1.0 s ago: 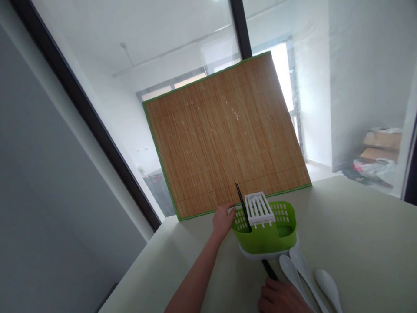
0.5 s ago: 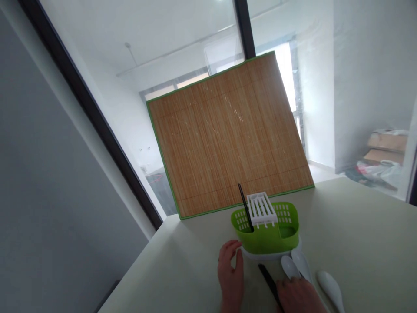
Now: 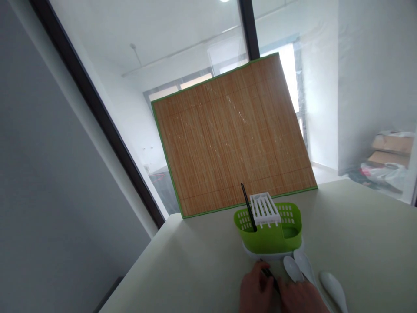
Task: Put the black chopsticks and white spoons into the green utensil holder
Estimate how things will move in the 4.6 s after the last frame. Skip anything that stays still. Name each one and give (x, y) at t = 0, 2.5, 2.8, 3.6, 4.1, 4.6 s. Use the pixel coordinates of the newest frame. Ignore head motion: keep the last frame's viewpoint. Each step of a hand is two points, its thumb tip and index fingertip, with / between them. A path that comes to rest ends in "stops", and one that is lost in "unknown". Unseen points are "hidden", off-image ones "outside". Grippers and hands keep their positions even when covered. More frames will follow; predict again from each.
pair of black chopsticks: (274, 283) (261, 283) (257, 282) (240, 209) (247, 210) (247, 210)
left hand: (268, 279)/(270, 269) (260, 276)/(263, 274) (254, 272)/(257, 270) (235, 194)/(235, 194) (244, 195)/(242, 195) (245, 195)/(245, 196)
right hand: (289, 293)/(282, 293) (263, 306)/(263, 309) (268, 311)/outside (272, 297)/(266, 302) (265, 295)/(269, 305) (262, 297)/(270, 306)

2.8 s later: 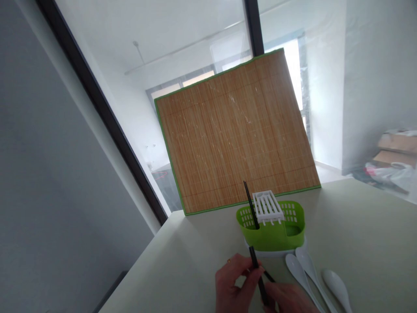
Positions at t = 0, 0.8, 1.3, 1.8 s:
pair of black chopsticks: (260, 278) (243, 207) (249, 208) (250, 208)
left hand: (257, 267)/(260, 266) (238, 191)/(238, 192) (246, 192)/(245, 193) (248, 193)/(247, 193)
right hand: (270, 306)/(269, 310) (275, 293)/(268, 297) (267, 291)/(271, 300) (264, 293)/(272, 302)

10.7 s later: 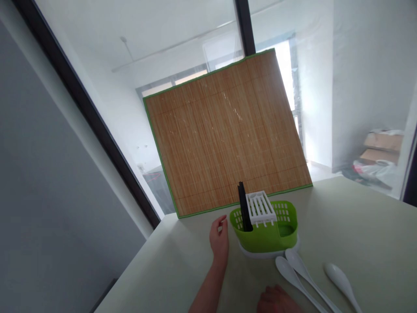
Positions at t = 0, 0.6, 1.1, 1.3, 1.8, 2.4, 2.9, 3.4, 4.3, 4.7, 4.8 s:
white spoon: (295, 281) (282, 267) (272, 272) (275, 276) (273, 281) (226, 213) (238, 213) (239, 217) stops
white spoon: (306, 275) (306, 275) (306, 275) (306, 275) (306, 275) (306, 275) (306, 275) (307, 279) (308, 283) (287, 264) (283, 261)
left hand: (224, 220)/(225, 217) (234, 250)/(238, 245) (242, 254)/(246, 250) (249, 262)/(251, 252) (261, 267)/(263, 272) (219, 207)/(220, 210) (235, 206)/(235, 210) (229, 210)/(226, 204) (244, 259)/(247, 247) (249, 259)/(253, 252) (254, 262)/(258, 256)
right hand: (260, 310)/outside (305, 283)/(283, 266) (284, 281)/(278, 282) (268, 269)/(272, 279) (264, 276)/(269, 284) (267, 270)/(262, 265) (271, 272)/(269, 275) (278, 261)/(275, 264) (307, 267)/(300, 263) (284, 244)/(286, 247) (284, 244)/(284, 244)

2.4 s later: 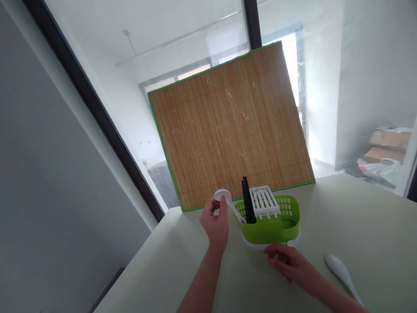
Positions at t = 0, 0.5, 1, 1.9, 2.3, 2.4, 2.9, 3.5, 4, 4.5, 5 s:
white spoon: (231, 204) (241, 206) stops
white spoon: (295, 245) (295, 245) (301, 257) (308, 269) (289, 251) (285, 248) (280, 258) (241, 219) (238, 204) (240, 209) (239, 210)
white spoon: (343, 276) (343, 276) (343, 276) (343, 276) (343, 276) (343, 276) (343, 276) (343, 276) (343, 276) (343, 276) (336, 286)
left hand: (224, 198)/(225, 202) (238, 199)/(238, 203) (233, 203)/(229, 197) (247, 248)/(250, 238) (252, 248)/(255, 242) (257, 251)/(260, 246) (269, 258)/(268, 251) (229, 215)/(231, 216) (231, 196)/(231, 199) (233, 206)/(230, 200) (299, 282)/(300, 267)
right hand: (269, 258)/(264, 254) (273, 261)/(270, 263) (280, 250)/(277, 254) (307, 257)/(301, 254) (286, 235)/(288, 238) (286, 235)/(286, 235) (278, 247)/(277, 245) (286, 243)/(284, 245) (317, 239)/(319, 238) (326, 255)/(319, 252) (321, 263)/(315, 256)

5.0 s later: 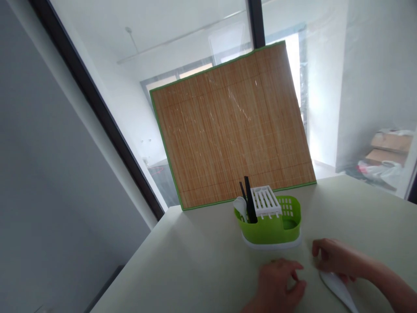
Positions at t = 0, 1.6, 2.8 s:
white spoon: (339, 289) (268, 257) (236, 208)
left hand: (300, 283)/(301, 268) (265, 248)/(267, 250) (230, 203)/(231, 206)
right hand: (322, 265)/(315, 258) (271, 269)/(274, 277) (275, 279)/(270, 284)

